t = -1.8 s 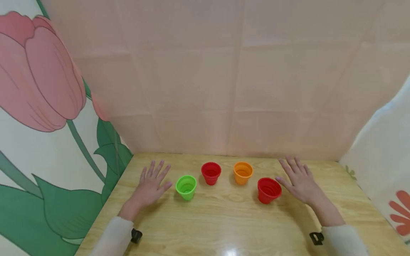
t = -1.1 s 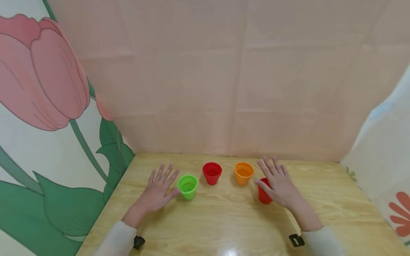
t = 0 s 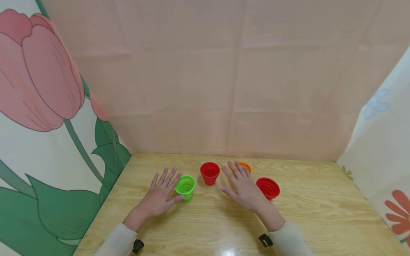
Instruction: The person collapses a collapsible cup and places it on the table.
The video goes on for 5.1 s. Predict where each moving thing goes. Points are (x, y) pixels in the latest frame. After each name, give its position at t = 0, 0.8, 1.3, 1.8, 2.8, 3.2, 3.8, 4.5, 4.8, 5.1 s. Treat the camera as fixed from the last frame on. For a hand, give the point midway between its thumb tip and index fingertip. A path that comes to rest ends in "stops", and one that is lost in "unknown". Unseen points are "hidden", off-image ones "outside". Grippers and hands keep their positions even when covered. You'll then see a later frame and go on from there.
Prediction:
green collapsible cup: (186, 187) (186, 187) (186, 187) (186, 187) (186, 190) (189, 194) (192, 201) (195, 201) (195, 198) (197, 196)
right hand: (229, 177) (212, 182) (203, 184) (196, 188) (197, 187) (200, 187) (203, 195) (208, 195) (208, 193) (209, 189)

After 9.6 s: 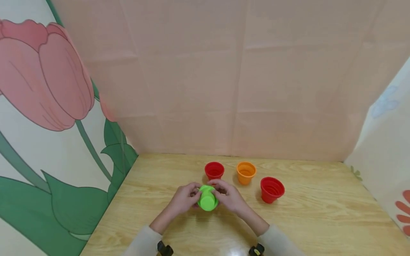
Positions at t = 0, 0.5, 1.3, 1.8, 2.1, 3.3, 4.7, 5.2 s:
right hand: (217, 188) (218, 188) (218, 188) (219, 188) (218, 187) (218, 194) (218, 196) (218, 187)

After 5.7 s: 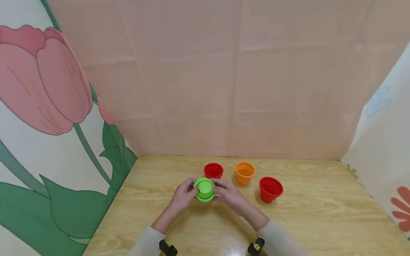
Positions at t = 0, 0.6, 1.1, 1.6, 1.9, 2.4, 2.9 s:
green collapsible cup: (204, 189) (205, 189) (206, 186) (206, 194) (204, 192) (203, 201) (206, 201)
left hand: (208, 185) (209, 185) (211, 183) (208, 186) (208, 189) (207, 192) (211, 196)
right hand: (216, 184) (217, 184) (217, 183) (217, 187) (218, 185) (213, 192) (215, 192)

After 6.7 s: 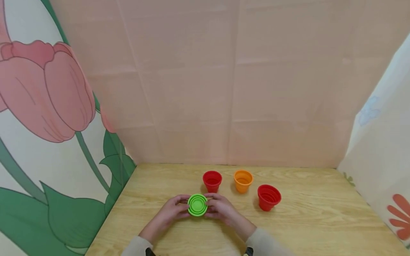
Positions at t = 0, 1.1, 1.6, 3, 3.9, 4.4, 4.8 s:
red collapsible cup: (212, 181) (212, 181) (212, 181) (211, 192) (216, 199) (213, 196) (217, 194)
left hand: (198, 203) (189, 204) (199, 187) (217, 186) (220, 196) (217, 192) (219, 190)

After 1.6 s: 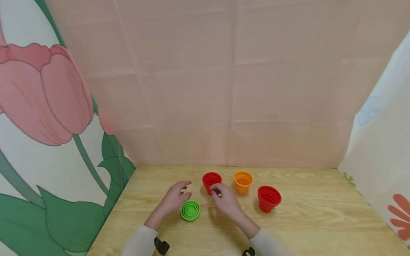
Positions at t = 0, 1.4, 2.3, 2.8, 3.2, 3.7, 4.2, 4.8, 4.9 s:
red collapsible cup: (211, 181) (211, 194) (216, 201) (213, 198) (217, 196) (211, 194) (215, 190) (212, 191) (212, 193)
left hand: (199, 189) (217, 188) (219, 198) (217, 194) (219, 192) (214, 189) (218, 190) (217, 193) (216, 194)

